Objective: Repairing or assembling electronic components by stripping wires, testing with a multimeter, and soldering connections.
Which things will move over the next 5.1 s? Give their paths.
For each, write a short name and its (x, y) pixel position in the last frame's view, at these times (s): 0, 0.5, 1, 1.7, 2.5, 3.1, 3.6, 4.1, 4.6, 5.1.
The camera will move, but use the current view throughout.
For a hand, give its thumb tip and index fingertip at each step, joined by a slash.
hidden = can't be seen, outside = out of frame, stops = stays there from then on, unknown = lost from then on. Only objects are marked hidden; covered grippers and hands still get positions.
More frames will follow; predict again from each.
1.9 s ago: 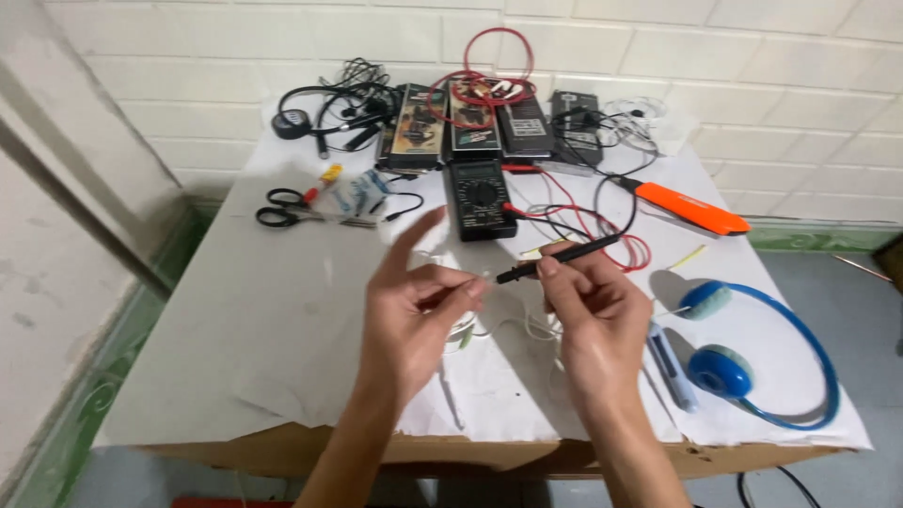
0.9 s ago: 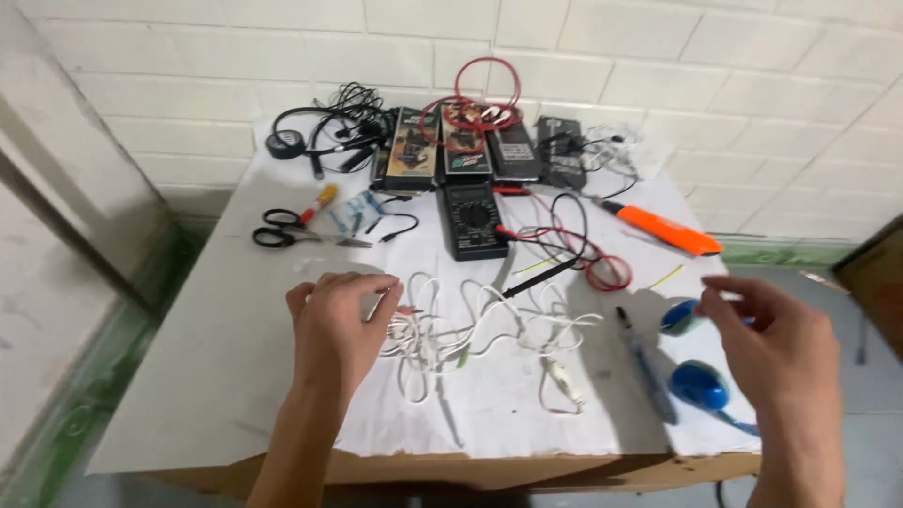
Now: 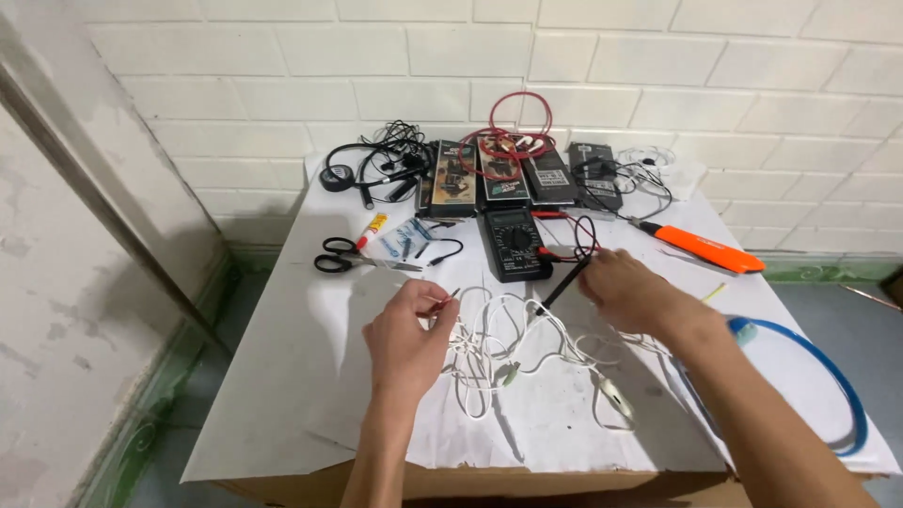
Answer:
white headphone cable with plugs: (483, 356) (486, 354) (494, 338) (494, 342) (482, 349) (492, 342) (491, 338) (479, 338) (503, 335) (528, 339)
yellow cotton swab: (564, 251) (556, 304) (548, 316) (567, 309) (563, 313) (564, 325) (541, 336) (528, 324) (571, 318) (643, 281)
left hand: (457, 305)/(448, 302) (491, 315)/(479, 281) (524, 321)/(529, 321) (531, 328)/(533, 329) (465, 307)/(461, 300) (495, 378)/(487, 369) (515, 330)/(514, 337) (502, 322)/(502, 329) (492, 327)/(486, 333) (509, 362)/(511, 346)
right hand: (593, 298)/(593, 297) (567, 326)/(561, 311) (558, 335)/(552, 326) (573, 334)/(568, 322) (569, 334)/(563, 322) (571, 345)/(568, 334) (550, 356)/(548, 353) (537, 345)/(534, 340) (579, 338)/(575, 335) (649, 291)/(639, 283)

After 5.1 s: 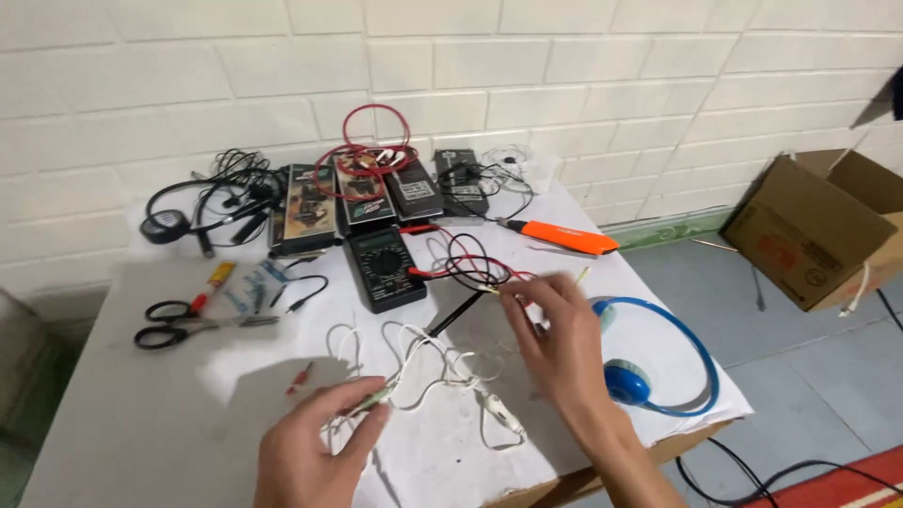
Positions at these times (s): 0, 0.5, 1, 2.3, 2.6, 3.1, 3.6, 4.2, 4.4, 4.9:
white headphone cable with plugs: (402, 374) (345, 366) (326, 384) (346, 396) (346, 396) (376, 386) (351, 369) (333, 383) (336, 379) (340, 369)
yellow cotton swab: (497, 291) (405, 376) (412, 367) (450, 390) stops
left hand: (382, 407)/(386, 385) (358, 392)/(372, 385) (367, 392)/(374, 384) (215, 419)/(217, 424) (406, 412)/(413, 412) (403, 460)/(384, 433) (440, 397)/(436, 374) (442, 398)/(444, 383) (429, 396)/(432, 385) (441, 385)/(441, 371)
right hand: (507, 299)/(498, 292) (414, 398)/(420, 383) (435, 377)/(435, 369) (474, 399)/(478, 388) (410, 447)/(398, 392) (500, 358)/(482, 341) (481, 379)/(468, 366) (468, 392)/(477, 387) (477, 359)/(453, 350) (476, 361)/(456, 345)

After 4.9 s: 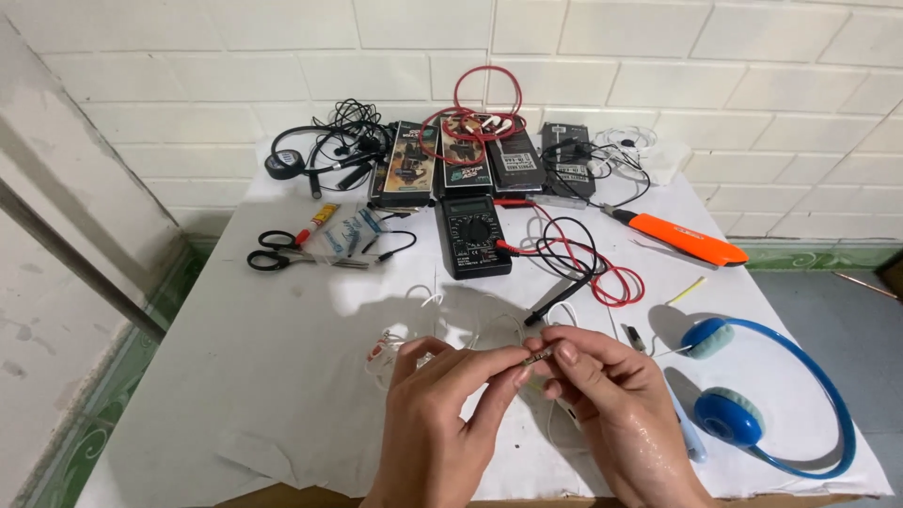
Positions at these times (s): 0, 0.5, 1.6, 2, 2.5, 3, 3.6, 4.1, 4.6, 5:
white headphone cable with plugs: (423, 327) (427, 333) (436, 335) (413, 344) (417, 357) (417, 357) (469, 332) (450, 348) (481, 354) (471, 365)
left hand: (524, 368)/(527, 353) (519, 367)/(522, 353) (513, 370)/(506, 338) (498, 368)/(499, 331) (410, 333)/(386, 290) (297, 287)/(282, 299) (285, 284)/(284, 277) (324, 282)/(343, 261) (454, 355)/(465, 327) (437, 353)/(458, 336)
right hand: (560, 353)/(541, 331) (555, 351)/(535, 337) (542, 386)/(539, 337) (548, 406)/(538, 361) (547, 358)/(548, 309) (477, 401)/(472, 366) (367, 369)/(376, 370) (445, 351)/(438, 342) (509, 375)/(503, 352) (496, 391)/(496, 361)

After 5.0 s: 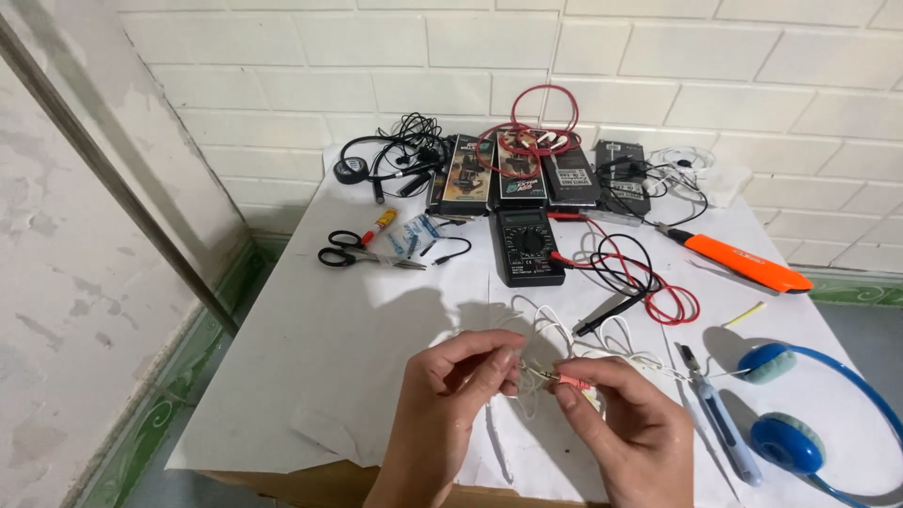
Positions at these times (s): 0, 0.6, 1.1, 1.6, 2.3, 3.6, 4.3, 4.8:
white headphone cable with plugs: (536, 370) (542, 367) (537, 364) (540, 358) (546, 357) (496, 374) stops
light blue craft knife: (720, 416) (720, 416) (720, 416) (720, 416) (720, 416) (720, 416) (719, 402) (713, 397)
left hand: (508, 355)/(525, 341) (530, 377)/(529, 335) (519, 368)/(533, 329) (562, 397)/(556, 332) (573, 399)/(581, 338) (301, 346)/(278, 301) (499, 428)/(492, 426) (478, 408)/(512, 372)
right hand: (560, 396)/(560, 368) (557, 391)/(550, 373) (553, 394)/(559, 362) (570, 377)/(561, 371) (585, 378)/(581, 376) (702, 389)/(700, 378) (735, 434)/(748, 420) (716, 423)/(730, 390)

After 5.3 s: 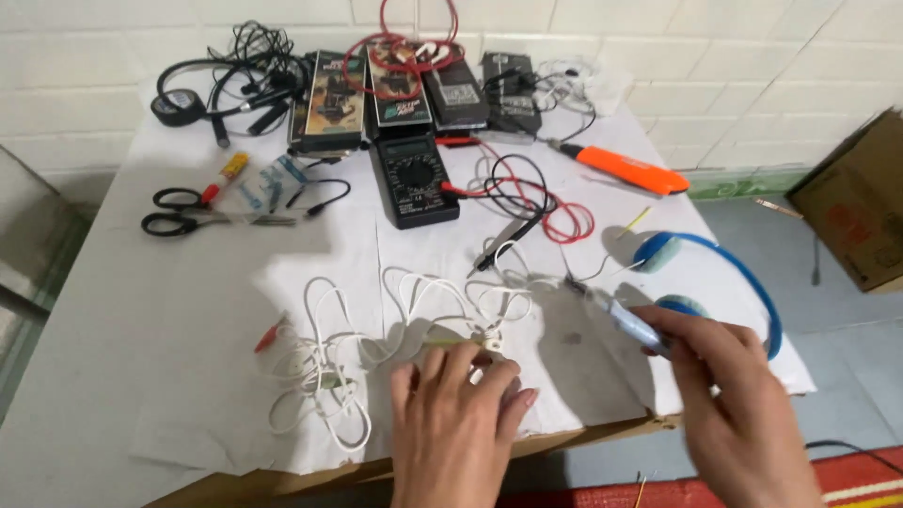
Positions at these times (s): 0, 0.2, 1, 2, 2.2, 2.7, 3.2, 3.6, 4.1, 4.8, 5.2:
white headphone cable with plugs: (360, 353) (360, 344) (381, 336) (378, 334) (377, 332) (380, 328) (325, 351) (372, 349) (385, 326) (392, 325) (415, 324)
light blue craft knife: (628, 322) (593, 353) (507, 391) (483, 400) (493, 399) (489, 400) (530, 327) (495, 292) (492, 307) (497, 307) (504, 307)
left hand: (531, 399)/(510, 375) (475, 394)/(483, 334) (447, 388)/(444, 382) (452, 386)/(445, 377) (450, 377)/(438, 377) (449, 373)/(441, 367) (456, 363)/(452, 348) (441, 303)/(454, 289) (446, 303)/(444, 273) (430, 300)/(429, 280) (430, 307)/(424, 288)
right hand: (674, 347)/(641, 306) (632, 374)/(593, 345) (545, 434)/(524, 386) (507, 442)/(505, 412) (514, 438)/(511, 400) (507, 431)/(507, 409) (543, 355)/(534, 301) (505, 299)/(502, 269) (509, 309)/(500, 271) (499, 313)/(492, 300) (526, 311)/(516, 298)

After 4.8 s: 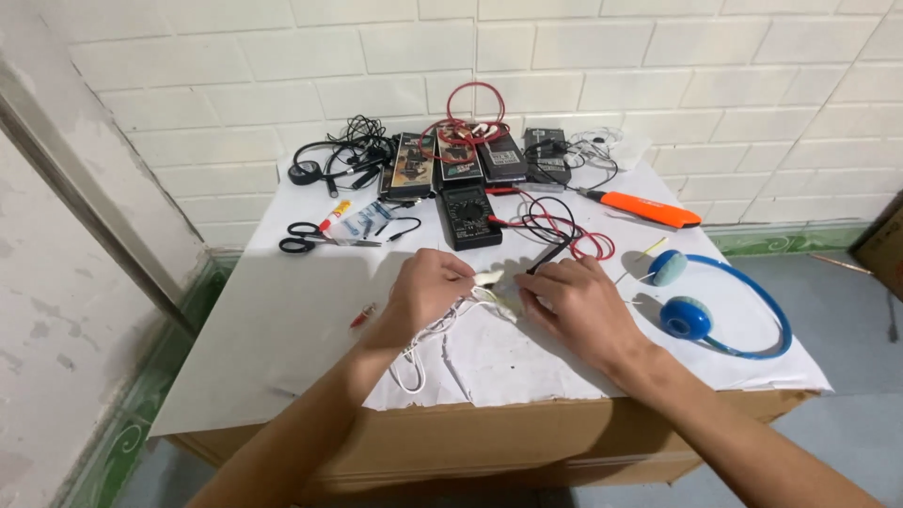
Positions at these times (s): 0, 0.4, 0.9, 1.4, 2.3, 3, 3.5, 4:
white headphone cable with plugs: (444, 317) (462, 314) (471, 307) (447, 315) (431, 321) (486, 314) (506, 314) (536, 289)
light blue craft knife: (519, 281) (525, 282) (562, 280) (582, 277) (589, 302) (589, 302) (594, 292) hidden
left hand: (474, 290)/(474, 279) (474, 292)/(470, 282) (470, 294)/(464, 290) (452, 290)/(445, 284) (459, 297)/(451, 277) (466, 314)/(475, 300) (500, 373)/(512, 292) (520, 337)/(523, 330)
right hand: (524, 294)/(519, 286) (544, 294)/(537, 285) (564, 305)/(558, 294) (578, 288)/(581, 278) (516, 205)/(515, 202) (674, 333)/(681, 288) (596, 319)/(604, 280) (633, 224)/(637, 222)

